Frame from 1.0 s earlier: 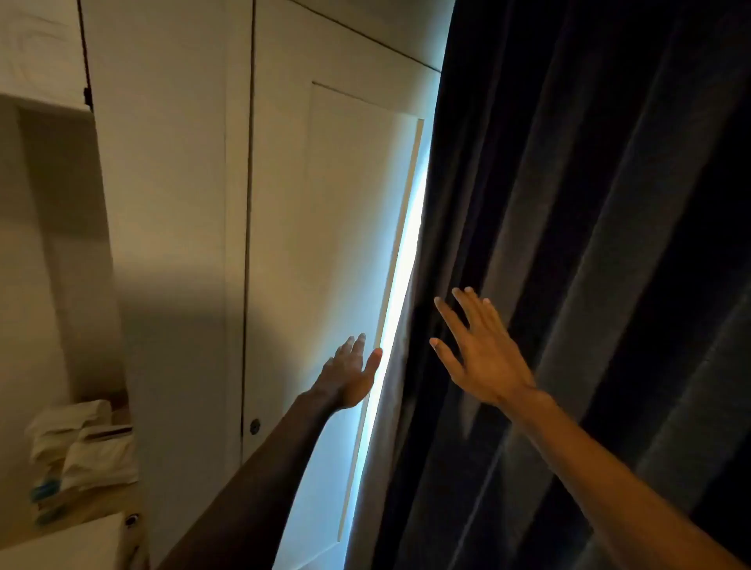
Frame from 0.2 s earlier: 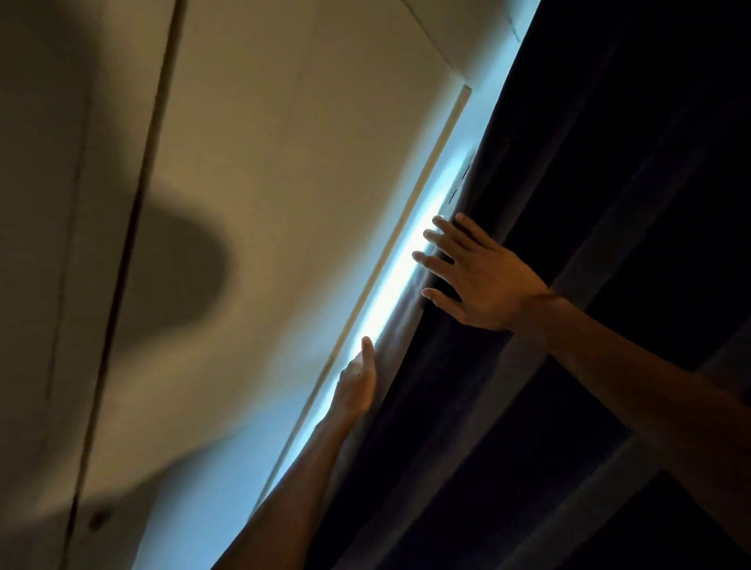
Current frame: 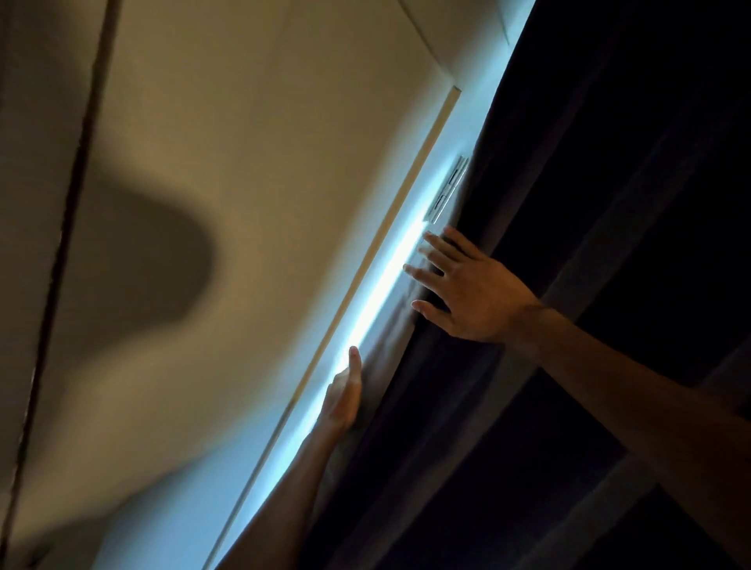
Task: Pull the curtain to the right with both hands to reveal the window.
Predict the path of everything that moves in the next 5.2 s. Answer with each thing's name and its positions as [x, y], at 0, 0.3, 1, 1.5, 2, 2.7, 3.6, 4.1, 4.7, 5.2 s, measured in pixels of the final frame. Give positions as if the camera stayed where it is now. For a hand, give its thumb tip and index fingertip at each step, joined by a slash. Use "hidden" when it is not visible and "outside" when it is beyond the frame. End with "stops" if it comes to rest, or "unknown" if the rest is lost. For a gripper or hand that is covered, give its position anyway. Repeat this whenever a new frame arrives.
dark grey curtain: [587, 306] [573, 307] [521, 339] [531, 357] [615, 434] outside hidden hidden hidden hidden
white curtain wand: hidden hidden hidden [282, 486] outside hidden hidden hidden hidden hidden
left hand: [352, 344]/[372, 365] [375, 367]/[388, 401] [343, 401]/[348, 400] [337, 410]/[342, 406] [399, 476]/[408, 473] outside unknown
right hand: [412, 301]/[409, 264] [405, 316]/[405, 279] [400, 343]/[404, 311] [413, 349]/[425, 319] [506, 406]/[525, 381] outside unknown

